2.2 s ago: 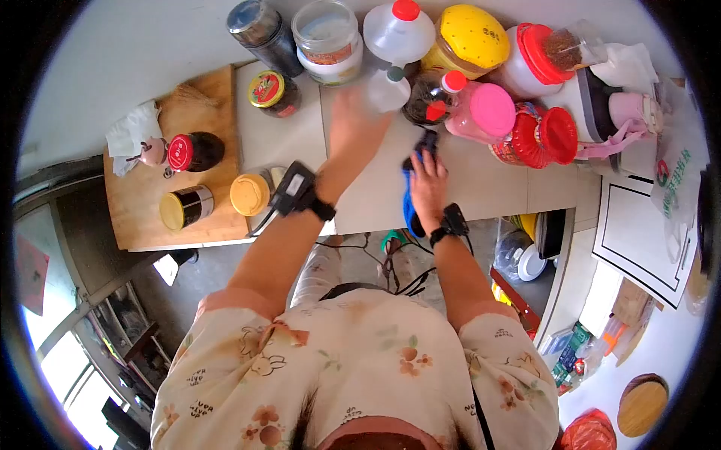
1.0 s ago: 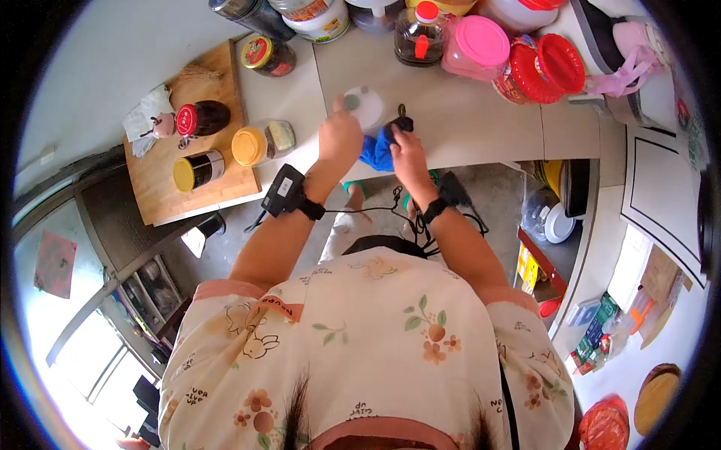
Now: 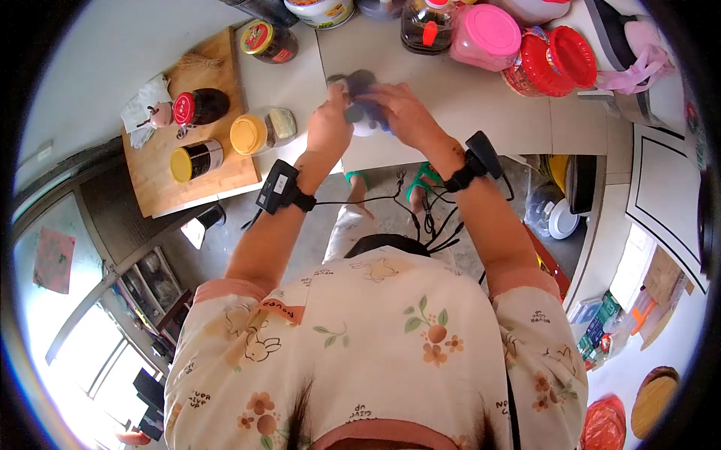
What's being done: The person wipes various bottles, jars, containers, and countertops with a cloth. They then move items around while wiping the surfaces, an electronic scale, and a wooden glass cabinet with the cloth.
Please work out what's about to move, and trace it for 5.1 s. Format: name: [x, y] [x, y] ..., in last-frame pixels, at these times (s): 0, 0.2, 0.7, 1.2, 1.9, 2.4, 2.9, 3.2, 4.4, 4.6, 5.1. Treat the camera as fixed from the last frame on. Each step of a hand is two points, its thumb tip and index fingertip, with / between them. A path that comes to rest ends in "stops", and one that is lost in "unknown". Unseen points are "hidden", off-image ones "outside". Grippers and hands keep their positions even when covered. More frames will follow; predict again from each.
blue and black cloth: [363, 97] [397, 117] [420, 93] [484, 120] [380, 142] [538, 165] [489, 110] [539, 142] [375, 110] [362, 72] [421, 102]
small white jug with green cap: [363, 117] [360, 117] [347, 123] [351, 121] [339, 118] [341, 119] [343, 119] [342, 118] [342, 110] [340, 114] [307, 99]
left hand: [340, 113]/[343, 90] [334, 120]/[340, 98] [322, 131]/[323, 109] [324, 127]/[327, 106] [313, 124]/[317, 108] [315, 126]/[314, 96] [357, 138]/[300, 110] [366, 117]/[295, 109] [339, 128]/[324, 105] [338, 130]/[322, 104] [312, 110]/[292, 92]
right hand: [384, 110]/[363, 96] [400, 116]/[390, 103] [421, 94]/[426, 73] [500, 118]/[508, 100] [381, 164]/[373, 142] [541, 163]/[548, 152] [488, 99]/[487, 79] [534, 154]/[536, 130] [379, 120]/[368, 102] [362, 77]/[353, 56] [408, 91]/[408, 71]

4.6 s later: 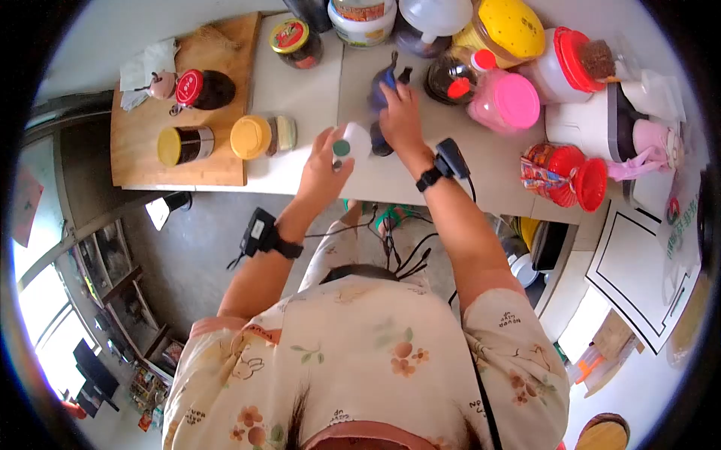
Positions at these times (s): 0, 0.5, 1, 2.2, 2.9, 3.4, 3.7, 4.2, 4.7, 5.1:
blue and black cloth: [384, 106] [429, 149] [483, 197] [545, 139] [543, 199] [498, 161] [472, 163] [479, 148] [472, 146] [456, 133]
small white jug with green cap: [353, 143] [322, 116] stops
pink-lidded plastic jar: [505, 101] [505, 101] [505, 101] [514, 99] [506, 119] [457, 152] [452, 152] [458, 153] stops
left hand: [349, 161]/[340, 130] [326, 132]/[311, 106] [405, 167]/[391, 144] [509, 132]/[501, 92] [527, 149]/[502, 104] [475, 188]/[432, 142] [467, 182]/[436, 144] stops
right hand: [383, 111]/[381, 87] [420, 135]/[426, 116] [506, 177]/[511, 170] [560, 135]/[563, 114] [566, 185]/[564, 169] [505, 154]/[517, 126] [468, 190]/[466, 167] [480, 161]/[480, 147] [476, 152]/[476, 138] [460, 141]/[458, 128]

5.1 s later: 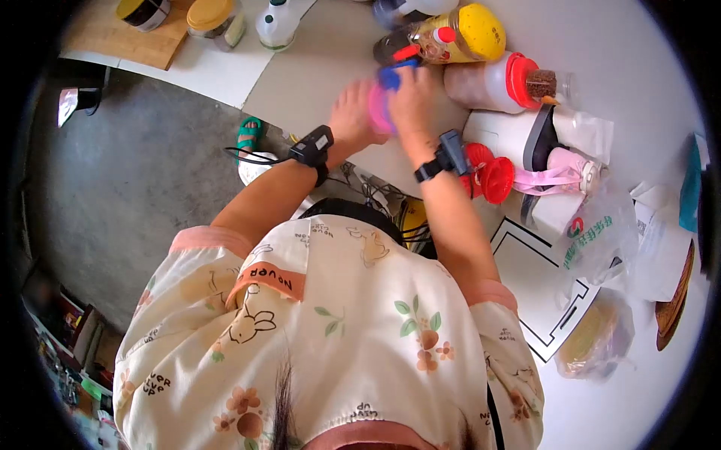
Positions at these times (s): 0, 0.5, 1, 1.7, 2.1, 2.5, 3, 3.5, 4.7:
blue and black cloth: [394, 77] [404, 101] [414, 160] [423, 100] [424, 142] [407, 100] [432, 91] [394, 96] [396, 214]
pink-lidded plastic jar: [381, 109] [381, 105] [392, 104] [409, 108] [408, 106] [405, 105] [366, 89] [361, 84] [370, 90]
left hand: [383, 134]/[369, 83] [383, 135]/[371, 76] [381, 136]/[381, 70] [396, 128]/[414, 76] [396, 128]/[411, 76] [389, 128]/[408, 76] [339, 102]/[379, 58] [339, 111]/[368, 51] [334, 105]/[393, 78]
right hand: [394, 86]/[399, 72] [404, 89]/[410, 70] [417, 169]/[417, 153] [430, 79]/[429, 71] [423, 139]/[430, 128] [409, 89]/[411, 80] [428, 89]/[438, 82] [397, 103]/[392, 86] [406, 210]/[405, 197]

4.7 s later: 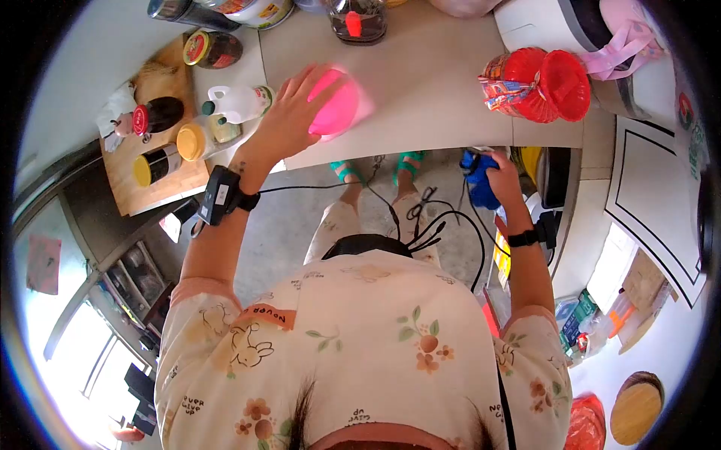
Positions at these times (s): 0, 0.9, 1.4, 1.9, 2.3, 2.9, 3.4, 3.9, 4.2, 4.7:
blue and black cloth: [481, 179] [380, 119] [364, 84] [350, 107] [334, 90] [334, 94] [325, 99] [331, 109] [335, 128] [364, 143]
pink-lidded plastic jar: [336, 102] [341, 94] [342, 101] [328, 102] [327, 106] [320, 107] [320, 108] [320, 110] [323, 97] [317, 114]
left hand: [322, 138]/[339, 77] [353, 121]/[316, 66] [346, 134]/[328, 66] [349, 133]/[301, 75] [348, 125]/[296, 74] [346, 128]/[294, 74] [342, 128]/[293, 77] [334, 125]/[292, 78] [336, 123]/[293, 79] [323, 144]/[291, 77]
right hand: [489, 169]/[483, 156] [376, 111]/[379, 94] [361, 68]/[359, 50] [349, 102]/[348, 86] [327, 77]/[322, 65] [329, 80]/[325, 68] [329, 88]/[320, 80] [320, 90]/[317, 82] [333, 115]/[328, 106] [361, 133]/[360, 118]

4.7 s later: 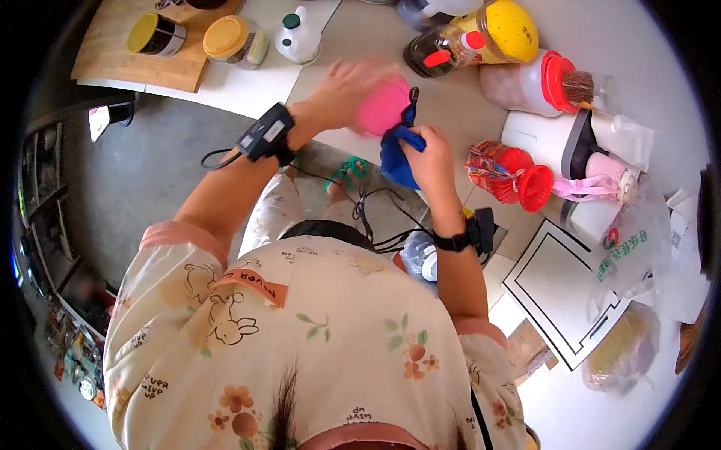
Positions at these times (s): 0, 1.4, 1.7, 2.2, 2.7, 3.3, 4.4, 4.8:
blue and black cloth: [400, 152] [400, 97] [401, 99] [401, 88] [390, 101] [406, 108] [381, 113] [401, 112]
pink-lidded plastic jar: [382, 106] [372, 101] [372, 100] [368, 104] [369, 94] [370, 103] [361, 100] [368, 99]
left hand: [360, 130]/[394, 65] [378, 132]/[360, 70] [379, 131]/[360, 70] [378, 131]/[359, 69] [376, 124]/[363, 72] [380, 133]/[358, 72] stops
right hand: [403, 143]/[410, 132] [382, 80]/[396, 65] [389, 79]/[404, 67] [370, 82]/[376, 69] [367, 114]/[369, 104] [400, 84]/[412, 80] [371, 73]/[382, 69] [404, 76]/[417, 77]

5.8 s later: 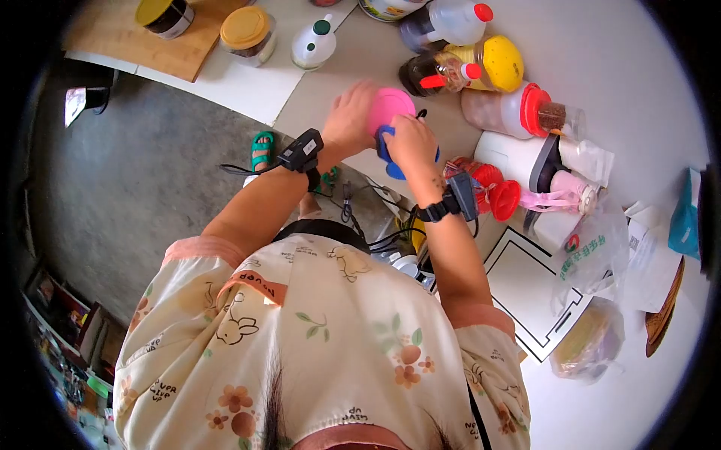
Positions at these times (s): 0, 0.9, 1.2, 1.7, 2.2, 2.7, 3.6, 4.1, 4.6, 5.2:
blue and black cloth: [394, 151] [443, 134] [435, 131] [418, 155] [427, 184] [470, 159] [423, 185] [443, 147] [421, 166] [421, 100]
pink-lidded plastic jar: [389, 114] [371, 112] [362, 110] [388, 122] stops
dark sauce bottle with red cap: [436, 74] [436, 74] [436, 74] [437, 74] [419, 97] [420, 132] [412, 136] [414, 132] [407, 141] [405, 73]
left hand: [380, 139]/[377, 85] [357, 136]/[364, 80] [350, 136]/[355, 81] [458, 103]/[450, 83] [449, 125]/[432, 111] [442, 168]/[451, 128] [431, 164]/[454, 123] [448, 172]/[450, 135] [435, 170]/[428, 134] [457, 106]/[434, 72]
right hand: [389, 131]/[396, 125] [453, 126]/[469, 129] [427, 134]/[445, 122] [431, 149]/[429, 142] [442, 176]/[440, 167] [465, 166]/[470, 154] [442, 174]/[437, 170] [453, 123]/[445, 116] [435, 158]/[433, 152] [412, 103]/[419, 90]

